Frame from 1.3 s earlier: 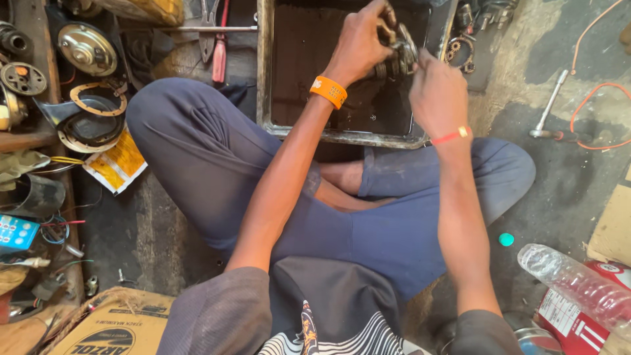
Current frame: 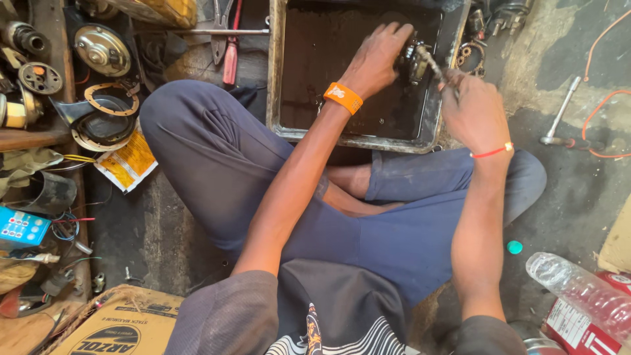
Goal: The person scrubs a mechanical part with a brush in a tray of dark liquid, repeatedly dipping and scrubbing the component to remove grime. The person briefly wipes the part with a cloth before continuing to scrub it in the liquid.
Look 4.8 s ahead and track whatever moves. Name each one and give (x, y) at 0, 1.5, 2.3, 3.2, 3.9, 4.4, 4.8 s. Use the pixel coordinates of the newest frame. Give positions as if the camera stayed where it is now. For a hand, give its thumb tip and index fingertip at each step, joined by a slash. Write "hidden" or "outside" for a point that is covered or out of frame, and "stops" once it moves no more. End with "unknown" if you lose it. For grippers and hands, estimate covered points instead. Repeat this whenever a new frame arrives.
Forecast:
metal starter drive gear assembly: (412, 59) (394, 21) (385, 20) (385, 32) (389, 26) (380, 30) (376, 20)
grimy white toothbrush: (434, 67) (401, 43) (378, 88) (393, 44) (394, 57) (388, 43) (394, 91)
left hand: (389, 63)/(409, 30) (391, 38)/(376, 8) (380, 32)/(364, 20) (381, 24)/(370, 24) (388, 33)/(369, 11) (378, 21)/(363, 28) (387, 32)/(355, 4)
right hand: (447, 82)/(442, 71) (406, 77)/(412, 53) (387, 102)/(386, 99) (397, 67)/(396, 56) (399, 76)/(399, 73) (390, 61)/(394, 45) (395, 101)/(397, 96)

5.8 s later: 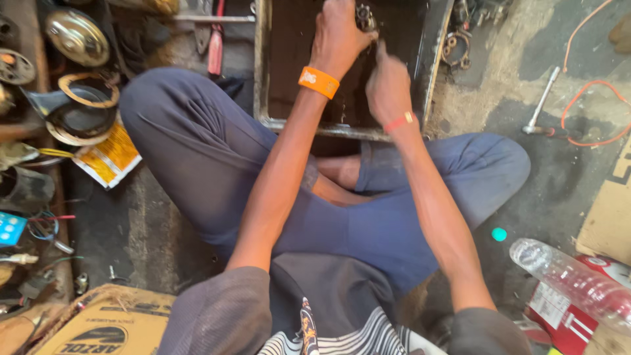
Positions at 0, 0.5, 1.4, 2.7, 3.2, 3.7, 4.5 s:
metal starter drive gear assembly: (364, 19) (367, 13) (358, 27) (373, 37) (359, 50) (364, 46) (367, 37)
grimy white toothbrush: (380, 41) (372, 53) (393, 47) (380, 56) (407, 85) (406, 73) (394, 58)
left hand: (374, 31)/(356, 8) (378, 20)/(353, 7) (345, 29)/(348, 4) (380, 36)/(358, 22) (374, 42)/(364, 8) (363, 46)/(370, 33) (374, 46)/(355, 22)
right hand: (381, 69)/(382, 42) (368, 96)/(378, 56) (401, 72)/(398, 51) (378, 71)/(379, 52) (416, 72)/(402, 72) (411, 89)/(414, 71) (396, 77)/(394, 66)

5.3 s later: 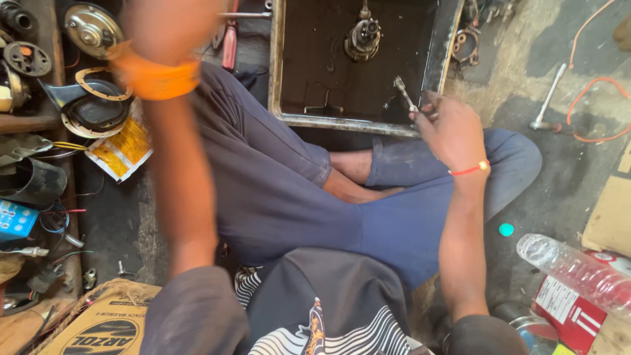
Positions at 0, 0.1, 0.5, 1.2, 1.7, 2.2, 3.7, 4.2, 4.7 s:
metal starter drive gear assembly: (363, 37) (363, 37) (363, 37) (363, 37) (363, 37) (363, 37) (363, 37) (338, 44) (369, 42)
grimy white toothbrush: (409, 101) (416, 115) (413, 116) (413, 163) (413, 163) (413, 163) (405, 125) (393, 85) (404, 67)
dark blue-grey cloth rag: (151, 37) (151, 37) (151, 37) (295, 110) (261, 168) (345, 229) (139, 178) stops
right hand: (415, 114)/(427, 96) (418, 111)/(428, 94) (419, 111)/(417, 98) (228, 150)/(221, 104) (232, 199)/(220, 151) (338, 228)/(334, 187) (410, 130)/(422, 110) (397, 98)/(398, 90) (403, 82)/(401, 67)

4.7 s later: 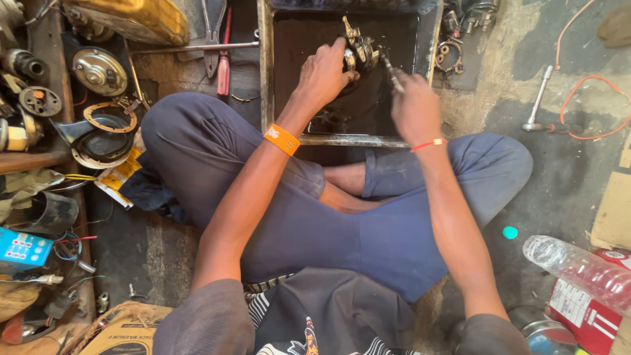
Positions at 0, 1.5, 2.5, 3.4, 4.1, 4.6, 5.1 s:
grimy white toothbrush: (392, 74) (371, 59) (365, 79) (352, 85) (368, 70) (368, 64) (367, 61)
left hand: (353, 76)/(339, 49) (353, 67)/(339, 58) (349, 47)/(349, 60) (337, 44)/(349, 67) (337, 42)/(350, 54) (337, 40)/(351, 50) (341, 41)/(354, 49)
right hand: (394, 88)/(391, 75) (379, 87)/(377, 68) (374, 90)/(371, 68) (371, 95)/(366, 73) (372, 93)/(367, 75) (369, 91)/(365, 68) (373, 89)/(371, 68)

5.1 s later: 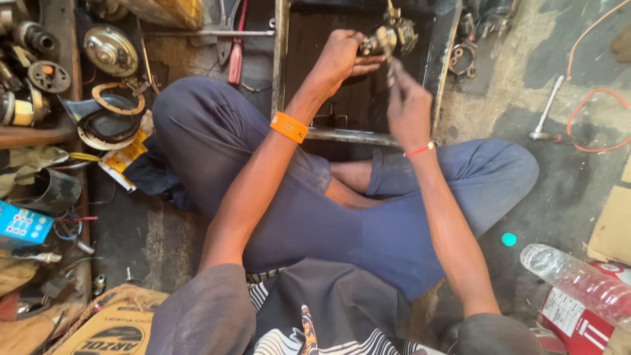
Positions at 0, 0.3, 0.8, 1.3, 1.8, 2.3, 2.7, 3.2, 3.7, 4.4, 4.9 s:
metal starter drive gear assembly: (388, 38) (391, 44) (396, 46) (402, 46) (398, 42) (396, 47) (403, 51) (359, 75) (352, 71) (350, 66) (361, 49)
grimy white toothbrush: (388, 57) (382, 70) (388, 67) (395, 61) (385, 68) (383, 90) (399, 105) (388, 111) (398, 96) (400, 84) (403, 84)
left hand: (361, 37)/(373, 46) (364, 38)/(379, 43) (368, 54)/(379, 37) (370, 59)/(380, 40) (370, 57)/(378, 43) (366, 66)/(367, 53) (393, 68)/(396, 33) (366, 36)/(352, 10) (354, 42)/(336, 20) (332, 64)/(340, 31) (343, 36)/(351, 11)
right hand: (391, 86)/(391, 64) (393, 85)/(393, 65) (394, 87)/(393, 68) (396, 89)/(396, 70) (395, 91)/(394, 71) (391, 98)/(388, 81) (403, 111)/(400, 102) (396, 118)/(393, 107) (400, 109)/(400, 91) (413, 102)/(404, 84) (413, 102)/(405, 82)

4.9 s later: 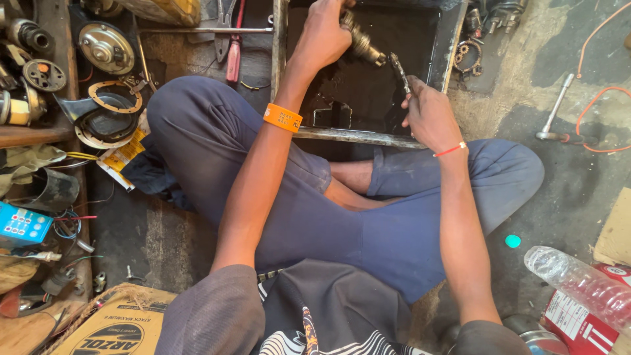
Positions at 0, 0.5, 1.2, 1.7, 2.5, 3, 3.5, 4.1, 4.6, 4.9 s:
metal starter drive gear assembly: (359, 41) (370, 41) (371, 47) (369, 46) (370, 42) (372, 39) (373, 36) (371, 30) (373, 36) (377, 40)
grimy white toothbrush: (402, 78) (401, 77) (402, 63) (395, 55) (382, 65) (383, 63) (386, 62) (392, 59) (387, 66) (388, 61)
left hand: (340, 28)/(349, 2) (353, 27)/(352, 1) (351, 63)/(358, 31) (367, 59)/(358, 34) (370, 48)/(358, 19) (362, 54)/(362, 13) (366, 48)/(355, 29) (363, 57)/(358, 16) (363, 54)/(359, 23) (353, 55)/(363, 24)
right hand: (413, 97)/(404, 76) (409, 97)/(405, 80) (402, 86)/(403, 69) (392, 82)/(394, 62) (390, 83)/(391, 57) (391, 80)/(392, 54) (393, 80)/(394, 56) (394, 84)/(396, 60) (393, 82)/(394, 61) (392, 78)/(396, 57)

